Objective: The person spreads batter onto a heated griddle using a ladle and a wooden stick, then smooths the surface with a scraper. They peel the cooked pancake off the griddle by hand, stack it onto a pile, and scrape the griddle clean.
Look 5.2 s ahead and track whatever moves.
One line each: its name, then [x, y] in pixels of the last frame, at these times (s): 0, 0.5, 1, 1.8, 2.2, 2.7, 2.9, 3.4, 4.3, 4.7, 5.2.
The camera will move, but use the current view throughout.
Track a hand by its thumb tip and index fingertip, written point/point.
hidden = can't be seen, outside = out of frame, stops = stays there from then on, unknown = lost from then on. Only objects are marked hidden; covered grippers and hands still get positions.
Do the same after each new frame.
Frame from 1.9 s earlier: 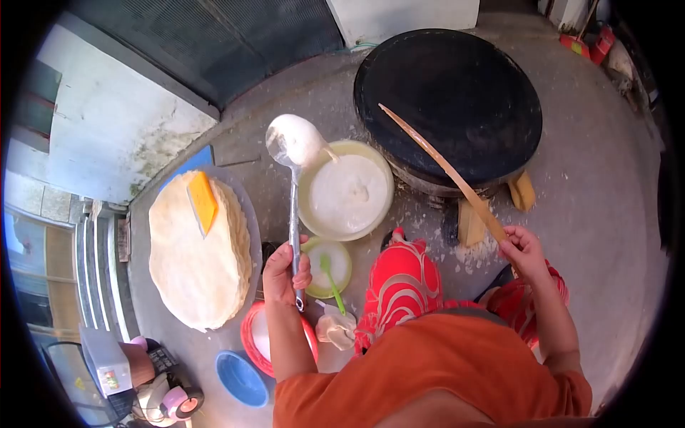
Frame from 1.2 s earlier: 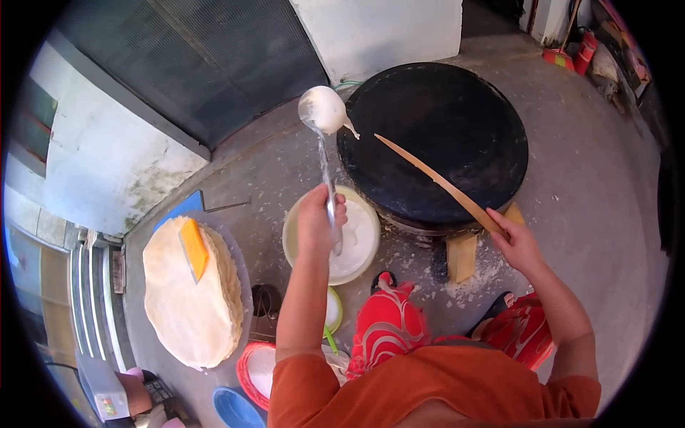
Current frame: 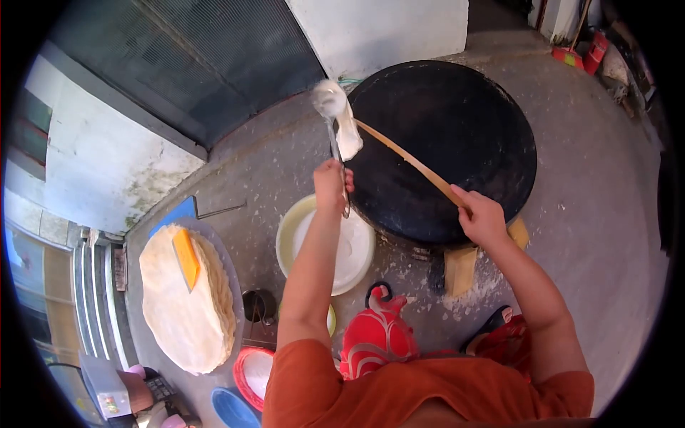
metal ladle: [335, 144] [305, 127] [324, 260] [333, 260] [330, 261] [333, 259] [330, 259] [334, 260] [331, 262] [333, 261] [321, 264]
long wooden spreading stick: [413, 162] [400, 143] [382, 164] [416, 120] [411, 122] [417, 113] [425, 123] [445, 105] [467, 123] [469, 120] [506, 128]
left hand: [338, 162]/[341, 159] [301, 157]/[321, 133] [322, 284]/[332, 272] [332, 285]/[343, 273] [329, 285]/[339, 273] [333, 283]/[343, 272] [328, 282]/[337, 272] [332, 284]/[342, 275] [330, 281]/[338, 272] [331, 282]/[341, 273] [321, 285]/[329, 275]
right hand: [464, 210]/[455, 191] [437, 169]/[422, 153] [427, 186]/[415, 168] [442, 152]/[433, 132] [434, 154]/[432, 135] [433, 142]/[429, 121] [441, 160]/[440, 137] [456, 135]/[457, 114] [471, 174]/[480, 146] [473, 161]/[481, 135] [526, 177]/[524, 163]

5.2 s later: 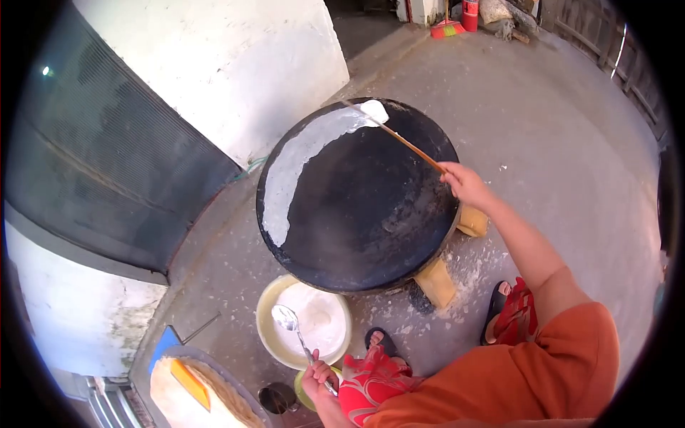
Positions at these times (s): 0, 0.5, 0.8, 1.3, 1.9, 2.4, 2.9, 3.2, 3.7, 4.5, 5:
metal ladle: [304, 346] [298, 355] [310, 346] [308, 348] [306, 349] [305, 353] [305, 357] [302, 360] [304, 367] [296, 375] [292, 380]
long wooden spreading stick: [407, 143] [418, 128] [412, 139] [383, 172] [372, 187] [381, 172] [352, 227] [350, 240] [374, 280] [327, 303] [324, 310]
left hand: [313, 363]/[315, 352] [309, 378]/[314, 363] [320, 369]/[328, 354] [317, 372]/[325, 357] [316, 373]/[324, 358] [314, 376]/[322, 361] [313, 379]/[321, 364] [313, 380]/[321, 366] [312, 384]/[320, 370] [307, 393]/[315, 380] [305, 397]/[312, 384]
right hand: [447, 176]/[439, 164] [437, 141]/[428, 134] [425, 150]/[415, 145] [408, 178]/[400, 172] [397, 199]/[389, 192] [403, 193]/[395, 188] [381, 228]/[372, 223] [378, 242]/[369, 236] [416, 292]/[411, 281] [349, 336]/[343, 308] [345, 336]/[336, 312]

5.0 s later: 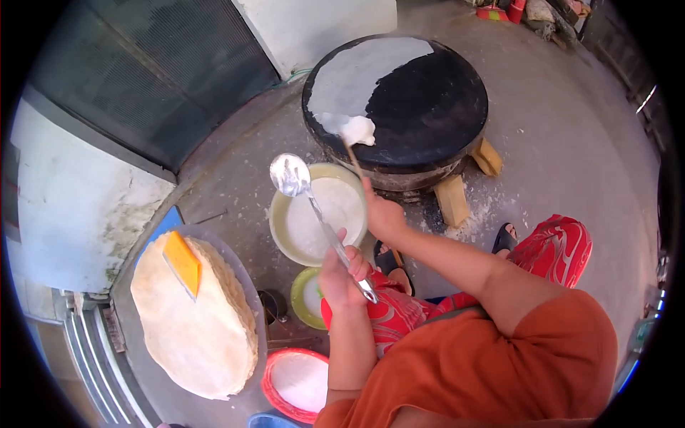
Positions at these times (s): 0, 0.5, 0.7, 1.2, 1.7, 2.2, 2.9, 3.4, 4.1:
metal ladle: [323, 223] [330, 226] [329, 225] [342, 221] [354, 213] [364, 204] [371, 198] [376, 184] [368, 175]
long wooden spreading stick: [360, 173] [386, 168] [399, 183] [413, 181] [462, 152] [483, 141] [507, 128] [495, 89] [484, 74]
left hand: [332, 247]/[343, 233] [333, 249]/[346, 232] [333, 247]/[347, 230] [342, 242]/[356, 227] [352, 234]/[368, 220] [364, 226]/[378, 212] [371, 219]/[382, 204] [377, 203]/[387, 189] [371, 195]/[381, 181]
right hand: [373, 206]/[371, 176] [391, 205]/[391, 173] [408, 221]/[409, 188] [428, 211]/[422, 181] [471, 182]/[466, 159] [498, 167]/[491, 150] [523, 148]/[515, 132] [510, 108]/[500, 96] [506, 92]/[492, 79]

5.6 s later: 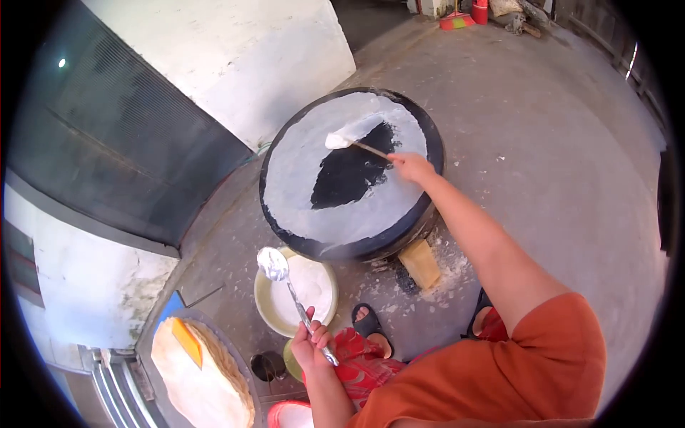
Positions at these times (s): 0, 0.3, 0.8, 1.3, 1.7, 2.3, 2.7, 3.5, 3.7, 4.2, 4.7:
long wooden spreading stick: [381, 154] [371, 166] [382, 159] [374, 184] [377, 198] [386, 189] [396, 186] [442, 150] [425, 179] [438, 195] [410, 222]
left hand: [300, 323]/[309, 310] [297, 326]/[307, 313] [298, 326]/[307, 313] [296, 328]/[306, 316] [297, 329]/[307, 317] [299, 327]/[309, 315] [299, 326]/[310, 313] [305, 322]/[315, 309] [304, 322]/[316, 309] [306, 324]/[318, 313] [307, 328]/[320, 318]
right hand: [398, 161]/[393, 158] [401, 170]/[395, 166] [401, 176]/[393, 172] [406, 199]/[394, 188] [399, 218]/[389, 204] [410, 208]/[403, 200] [422, 211]/[412, 196] [458, 165]/[452, 159] [449, 184]/[440, 178] [447, 210]/[437, 204] [423, 234]/[418, 224]

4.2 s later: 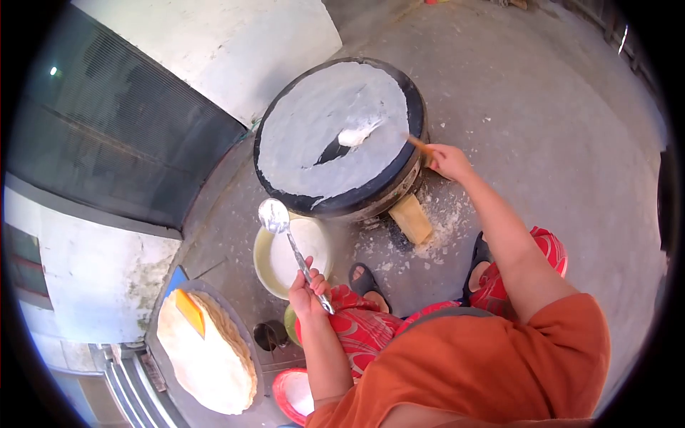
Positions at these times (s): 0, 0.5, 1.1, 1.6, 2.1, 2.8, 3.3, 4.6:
metal ladle: [296, 253] [299, 251] [305, 217] [299, 203] [258, 255] [309, 286] stops
long wooden spreading stick: [417, 143] [394, 171] [359, 193] [328, 196] [363, 221] [416, 165] [418, 172] [348, 202]
left hand: [298, 271]/[309, 258] [298, 274]/[311, 263] [305, 242]/[314, 240] [294, 221]/[300, 211] [252, 281]/[262, 272] [291, 317]/[298, 310] [293, 341]/[293, 330] [306, 341]/[286, 331]
right hand: [427, 156]/[418, 153] [407, 182]/[402, 173] [374, 202]/[368, 196] [350, 203]/[344, 192] [382, 230]/[368, 214] [424, 176]/[420, 162] [429, 179]/[423, 169] [366, 215]/[358, 203]

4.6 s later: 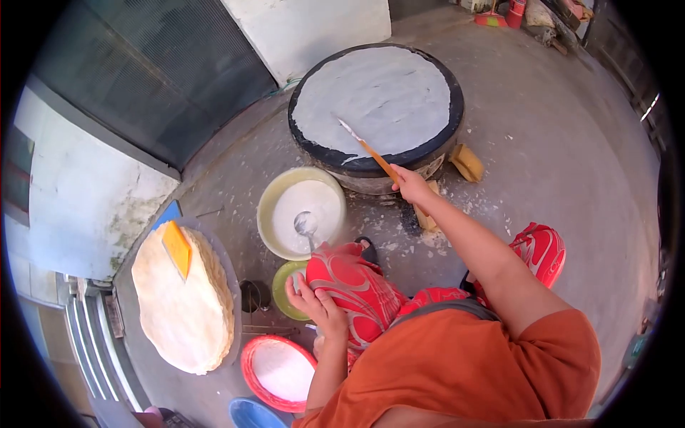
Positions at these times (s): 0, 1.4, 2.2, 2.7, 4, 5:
long wooden spreading stick: [383, 164] [433, 111] [419, 131] [401, 113] [356, 95] [438, 121]
left hand: [319, 291]/[299, 276] [412, 158]/[409, 150] [420, 162]/[418, 156] [415, 162]/[414, 156] [397, 150]/[396, 143] [397, 152]/[394, 145]
right hand: [398, 180]/[392, 168] [445, 124]/[441, 116] [445, 140]/[437, 131] [417, 131]/[411, 120] [369, 107]/[368, 105] [453, 142]/[448, 133]

